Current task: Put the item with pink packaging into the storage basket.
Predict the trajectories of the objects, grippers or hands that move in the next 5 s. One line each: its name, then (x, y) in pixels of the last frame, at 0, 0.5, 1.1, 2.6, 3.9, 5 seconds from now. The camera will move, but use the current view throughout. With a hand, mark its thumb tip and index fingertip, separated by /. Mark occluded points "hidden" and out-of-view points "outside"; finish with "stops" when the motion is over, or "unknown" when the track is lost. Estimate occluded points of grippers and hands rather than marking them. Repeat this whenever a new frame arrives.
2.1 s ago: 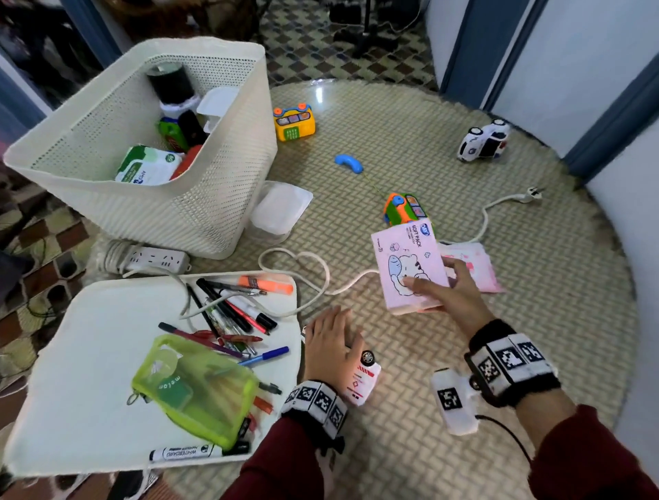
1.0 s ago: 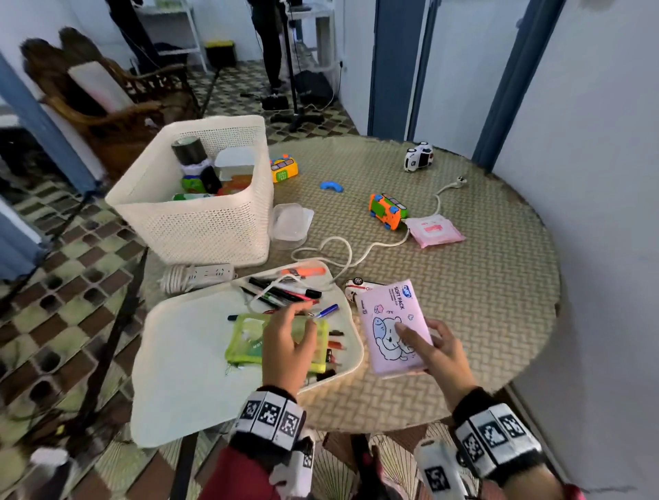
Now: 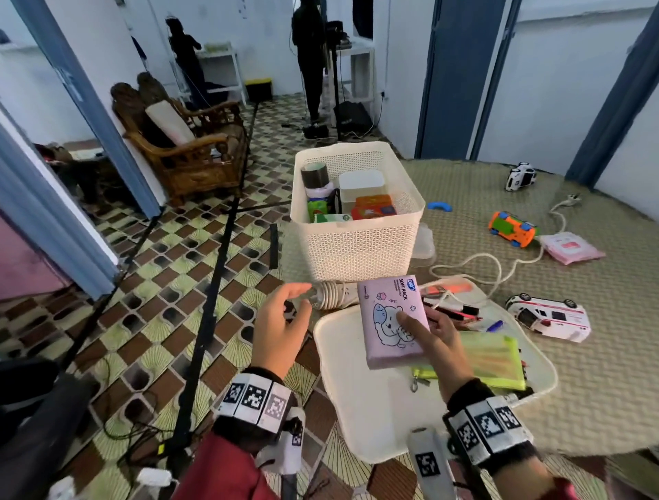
pink tissue pack with cartoon print: (392, 320) (384, 273) (357, 205) (374, 209) (325, 205) (329, 208)
left hand: (304, 301)/(310, 287) (291, 249)/(296, 240) (287, 196)/(291, 189) (300, 183)/(296, 159) (300, 182)/(295, 158) (305, 157)/(310, 150)
right hand: (394, 317)/(410, 305) (383, 270)/(409, 244) (357, 197)/(383, 178) (372, 198)/(398, 189) (307, 206)/(339, 195) (356, 159)/(355, 156)

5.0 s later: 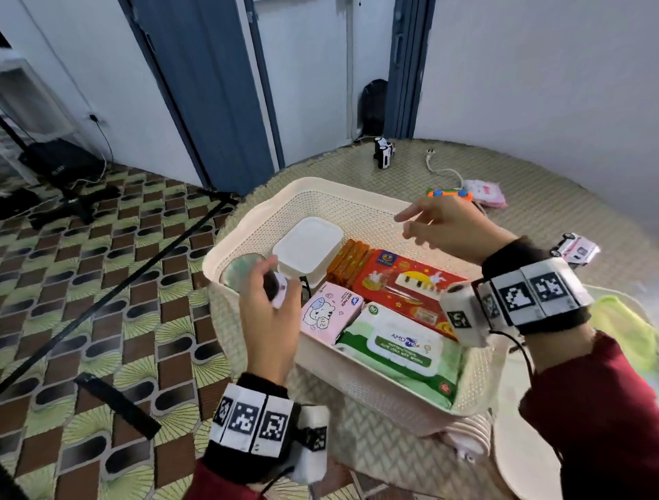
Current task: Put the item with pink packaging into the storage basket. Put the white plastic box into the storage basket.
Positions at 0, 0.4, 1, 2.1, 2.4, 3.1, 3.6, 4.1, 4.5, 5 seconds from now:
translucent plastic box: hidden hidden hidden (417, 271) (417, 271) (417, 271) (420, 264) (444, 242) (539, 210) (636, 209)
left hand: (298, 275)/(285, 254) (482, 257)/(488, 245) (653, 329)/outside (616, 320)/(617, 315) (568, 282)/(564, 278) (476, 262)/(455, 262) (450, 273)/(424, 276) (466, 252)/(444, 253) (550, 198)/(509, 203) (646, 208)/(596, 196)
right hand: (407, 226)/(396, 222) (562, 242)/(546, 235) outside outside/(651, 323) (605, 283)/(612, 283) (495, 245)/(486, 247) (446, 260)/(429, 254) (463, 234)/(450, 227) (559, 224)/(540, 199) (650, 208)/(632, 201)

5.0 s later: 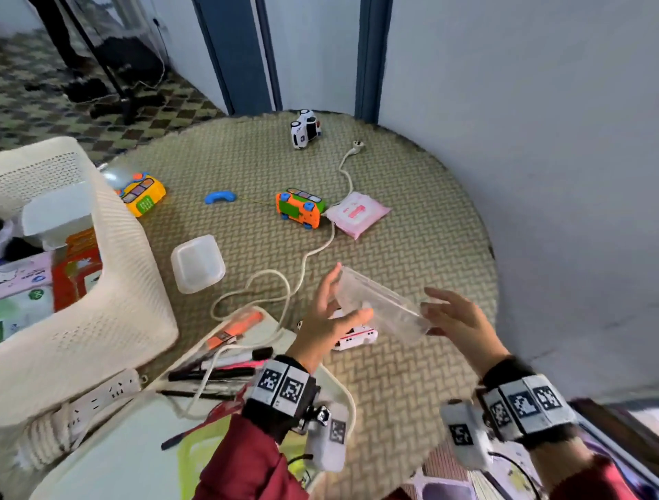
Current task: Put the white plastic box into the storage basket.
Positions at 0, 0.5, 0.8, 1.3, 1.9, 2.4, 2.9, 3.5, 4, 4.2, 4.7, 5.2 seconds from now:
translucent plastic box: (381, 305) (431, 363) stops
white plastic box lid: (198, 264) (198, 264) (198, 264) (198, 264) (204, 261) (222, 257) (293, 246) (419, 299) (443, 343) (435, 360) (428, 363) (428, 363)
left hand: (372, 310)/(348, 268) (386, 355)/(387, 342) (369, 333)/(369, 321) (215, 275)/(211, 264) (213, 288)/(194, 281) (219, 278)/(211, 277) (285, 276)/(264, 262) (381, 267)/(386, 275) (397, 331)/(398, 322) (393, 353)/(388, 343) (398, 379)/(387, 331) (401, 387)/(389, 325)
right hand: (426, 312)/(426, 292) (481, 370)/(479, 354) (464, 341)/(465, 319) (265, 263)/(252, 259) (228, 273)/(221, 271) (240, 258)/(249, 250) (320, 264)/(322, 246) (448, 332)/(447, 316) (476, 363)/(489, 340) (467, 376)/(480, 345) (459, 381)/(470, 343) (446, 394)/(463, 333)

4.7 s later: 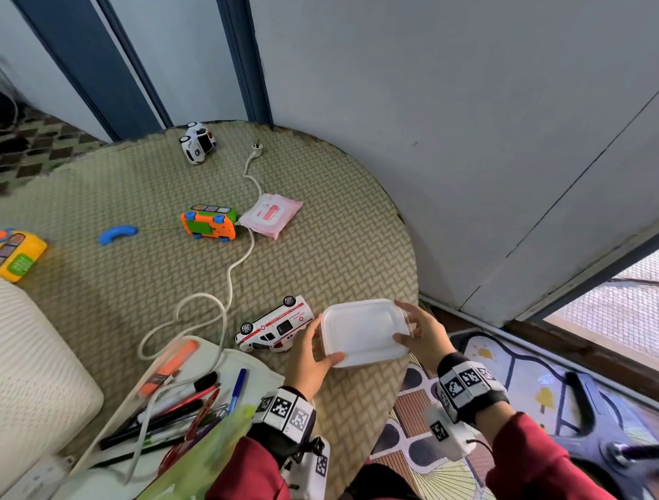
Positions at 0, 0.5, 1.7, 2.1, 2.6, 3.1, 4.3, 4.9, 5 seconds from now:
translucent plastic box: (364, 337) (365, 334) (365, 342) (367, 331) (336, 345) (233, 483) outside outside outside
white plastic box lid: (364, 332) (365, 332) (365, 339) (367, 327) (337, 339) (242, 465) outside outside outside
left hand: (342, 356)/(322, 316) (347, 362)/(323, 309) (340, 347)/(329, 320) (340, 335)/(331, 310) (277, 330)/(275, 321) (130, 435)/(139, 419) unknown
right hand: (394, 338)/(395, 301) (386, 354)/(388, 294) (389, 339)/(396, 334) (386, 308)/(390, 301) (363, 318)/(361, 310) (282, 438)/(279, 430) outside outside outside

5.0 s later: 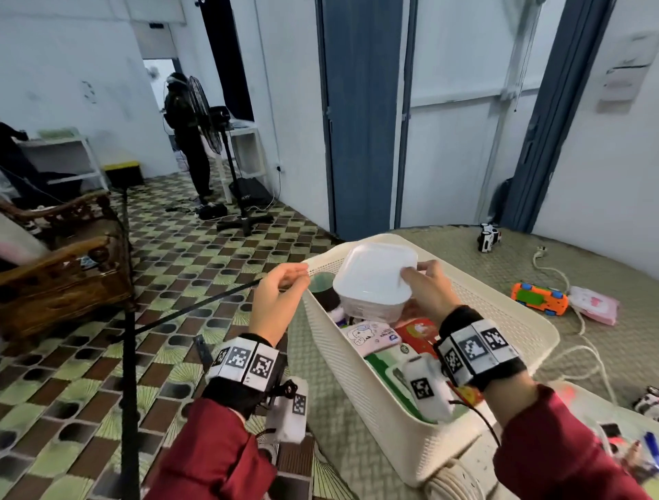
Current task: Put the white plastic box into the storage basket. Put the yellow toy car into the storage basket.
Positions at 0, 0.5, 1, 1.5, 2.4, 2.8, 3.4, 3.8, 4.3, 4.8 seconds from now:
translucent plastic box: (374, 294) (372, 276) (391, 275) (373, 281) (366, 263) stops
white plastic box lid: (376, 273) (375, 265) (393, 268) (378, 275) (366, 258) stops
left hand: (306, 274)/(309, 266) (304, 252)/(305, 240) (329, 262)/(336, 244) (326, 262)/(337, 244) (324, 248)/(332, 243) (302, 213)/(307, 210) (289, 222)/(294, 220) (321, 244)/(324, 242) (363, 256)/(367, 256) (382, 271)/(394, 282)
right hand: (403, 273)/(411, 270) (389, 264)/(406, 259) (404, 270)/(423, 269) (381, 277)/(398, 287) (363, 256)/(385, 253) (342, 200)/(346, 201) (309, 238)/(306, 237) (347, 277)/(351, 278) (345, 285)/(351, 277) (360, 277)/(358, 275)

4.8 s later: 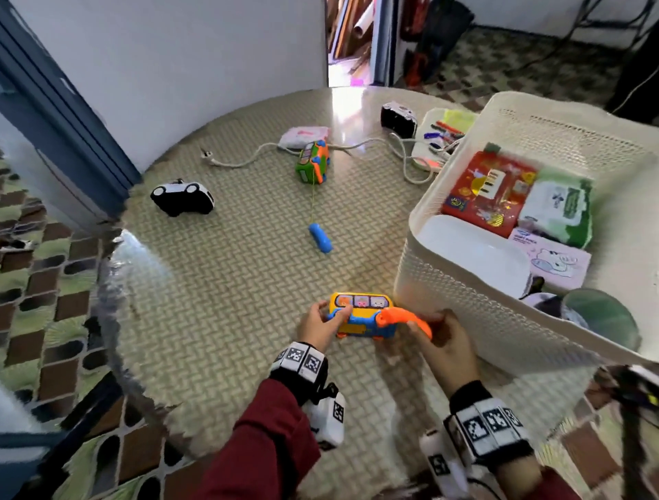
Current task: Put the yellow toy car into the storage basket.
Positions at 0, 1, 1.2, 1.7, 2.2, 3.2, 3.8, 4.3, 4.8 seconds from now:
yellow toy bus: (361, 314) (331, 270) (326, 253) (329, 235) (325, 233) (390, 253) outside outside outside
orange toy phone handset: (404, 319) (362, 249) (361, 234) (361, 213) (368, 217) (430, 233) outside outside outside
left hand: (355, 304)/(328, 304) (358, 290)/(327, 247) (356, 274)/(327, 232) (356, 255)/(333, 208) (358, 263)/(330, 206) (399, 279)/(382, 213) outside outside outside
right hand: (407, 326)/(420, 323) (367, 253)/(370, 235) (369, 234)/(367, 220) (368, 217)/(370, 202) (381, 213)/(372, 198) (454, 241)/(430, 197) outside outside outside

